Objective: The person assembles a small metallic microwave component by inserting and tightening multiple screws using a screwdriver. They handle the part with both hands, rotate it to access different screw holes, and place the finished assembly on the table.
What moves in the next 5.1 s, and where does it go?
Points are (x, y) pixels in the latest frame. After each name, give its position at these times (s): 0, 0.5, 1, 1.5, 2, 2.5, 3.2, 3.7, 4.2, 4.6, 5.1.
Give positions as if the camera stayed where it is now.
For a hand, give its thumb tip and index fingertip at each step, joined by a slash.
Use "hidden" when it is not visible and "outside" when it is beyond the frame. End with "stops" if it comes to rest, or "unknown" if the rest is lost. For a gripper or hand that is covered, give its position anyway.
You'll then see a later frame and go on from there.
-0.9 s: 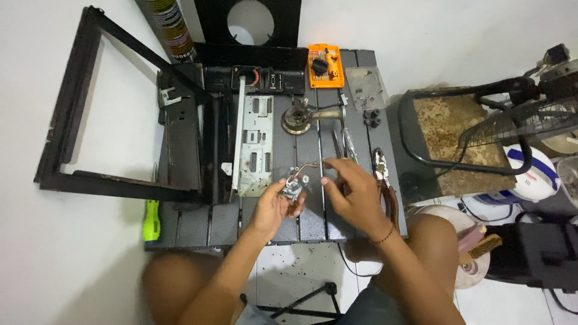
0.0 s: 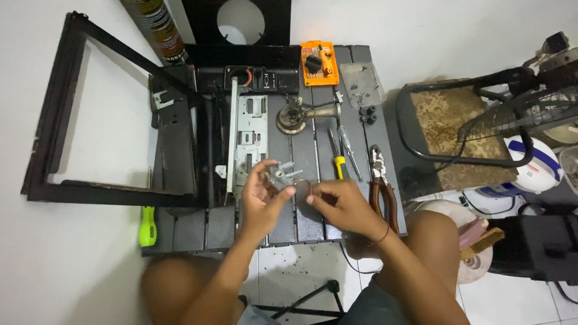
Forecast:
small metal valve with bent copper tube: (283, 176) (287, 182) (285, 181) (298, 188) (297, 187) (314, 179) (375, 140) (372, 141) (374, 141) (373, 141) (362, 151)
left hand: (295, 192)/(276, 166) (296, 194)/(283, 173) (296, 196)/(279, 169) (305, 207)/(294, 174) (302, 203)/(290, 172) (314, 212)/(292, 168) (310, 208)/(310, 194) (309, 210)/(312, 202) (310, 208)/(313, 200) (310, 210)/(311, 203) (308, 211)/(311, 205)
right hand: (309, 200)/(310, 204) (319, 195)/(311, 196) (324, 192)/(308, 208) (322, 189)/(305, 180) (308, 196)/(307, 168) (314, 187)/(316, 165) (380, 143)/(373, 122) (382, 143)/(371, 127) (378, 150)/(369, 126) (380, 148)/(370, 125) (388, 134)/(395, 122)

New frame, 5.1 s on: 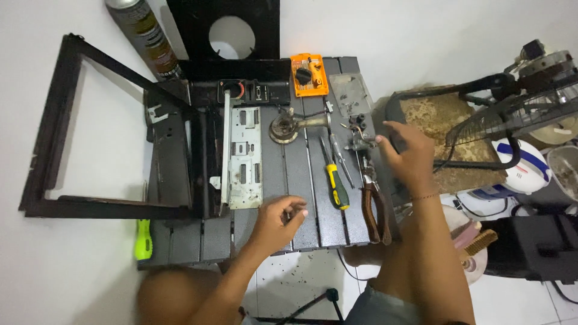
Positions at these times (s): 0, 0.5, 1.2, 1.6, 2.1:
left hand: (303, 211)/(306, 205) (310, 215)/(314, 213) (300, 212)/(301, 206) (244, 223)/(245, 216) (230, 206)/(207, 200)
right hand: (378, 135)/(384, 122) (325, 169)/(324, 165) (308, 236)/(308, 225) (281, 264)/(278, 256) (276, 241)/(273, 236)

